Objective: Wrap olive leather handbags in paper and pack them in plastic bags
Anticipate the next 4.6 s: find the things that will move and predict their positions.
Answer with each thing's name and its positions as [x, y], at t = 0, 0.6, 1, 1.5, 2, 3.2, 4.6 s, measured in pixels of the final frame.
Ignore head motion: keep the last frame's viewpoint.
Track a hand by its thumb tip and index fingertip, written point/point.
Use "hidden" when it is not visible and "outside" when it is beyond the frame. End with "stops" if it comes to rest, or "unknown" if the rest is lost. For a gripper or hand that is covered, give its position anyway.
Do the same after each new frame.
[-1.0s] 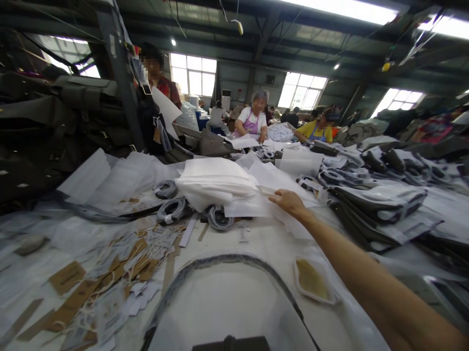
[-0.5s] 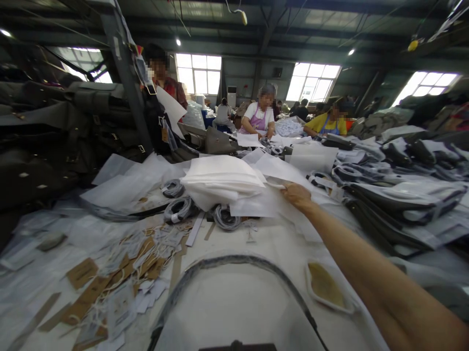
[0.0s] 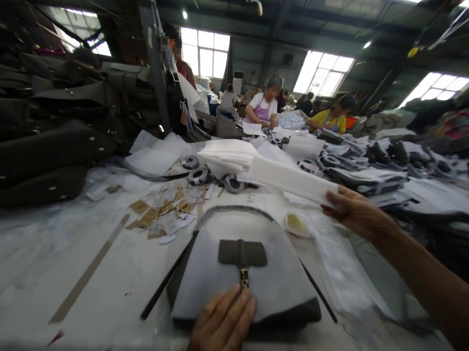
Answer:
folded white foam sheet: [292, 179] [241, 280] [230, 267] [239, 286] [240, 290] [243, 289] [241, 294]
left hand: [238, 330]/[256, 311] [238, 335]/[258, 313] [239, 338]/[259, 313] [247, 340]/[258, 316] [256, 338]/[269, 318] [254, 320]/[261, 297] [252, 327]/[266, 306]
right hand: [323, 194]/[319, 188] [276, 273]/[269, 247] [253, 292]/[242, 257] [264, 309]/[250, 283] [264, 302]/[246, 284] [266, 322]/[257, 295] [283, 326]/[267, 301]

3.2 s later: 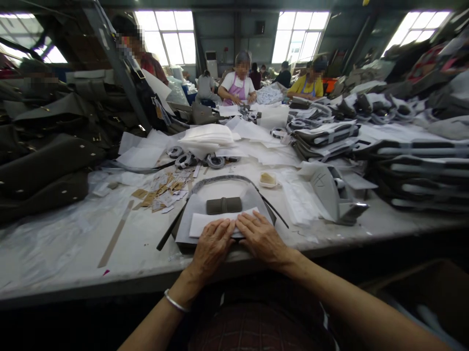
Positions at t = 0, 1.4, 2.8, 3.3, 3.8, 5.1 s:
left hand: [232, 237]/[235, 223] [230, 240]/[238, 227] [238, 238]/[240, 225] [236, 238]/[240, 224] [234, 237]/[242, 224] [236, 237]/[246, 222]
right hand: [241, 237]/[233, 225] [252, 237]/[240, 225] [271, 182]/[271, 179] [295, 211]/[303, 216] [300, 222]/[298, 223] [377, 294]/[407, 322]

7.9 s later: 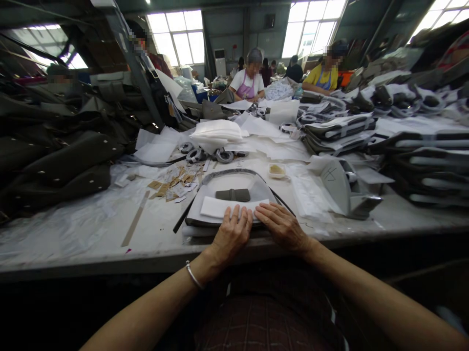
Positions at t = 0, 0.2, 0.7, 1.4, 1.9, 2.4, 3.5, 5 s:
olive handbag covered in paper: [233, 203] [233, 202] [229, 198] [228, 199] [228, 199] [228, 199] [227, 203] [224, 201]
folded white foam sheet: [234, 209] [235, 208] [229, 204] [228, 205] [227, 204] [228, 205] [226, 207] [216, 202]
thin translucent paper strip: hidden hidden hidden hidden [306, 189] [307, 191] [254, 227] [237, 205]
left hand: [245, 226]/[251, 212] [246, 224]/[251, 211] [242, 217]/[247, 203] [238, 218]/[247, 208] [238, 219]/[247, 208] [237, 219]/[247, 209] [242, 222]/[247, 211] [220, 217]/[231, 208]
right hand: [266, 223]/[253, 214] [258, 233]/[253, 212] [258, 210]/[249, 204] [273, 175]/[273, 166] [311, 169]/[315, 172] [314, 186]/[314, 189] [254, 201]/[256, 205] [265, 171]/[268, 178]

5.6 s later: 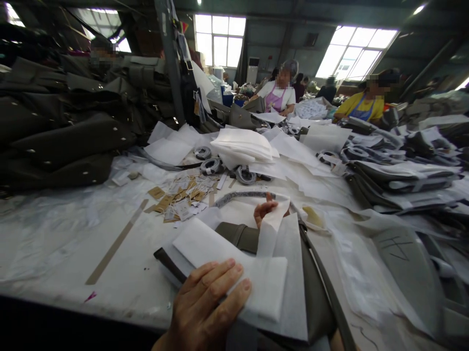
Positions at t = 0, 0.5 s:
olive handbag covered in paper: [245, 265] [237, 250]
folded white foam sheet: [231, 268] [215, 247]
left hand: [228, 310]/[247, 289] [218, 282]/[243, 263]

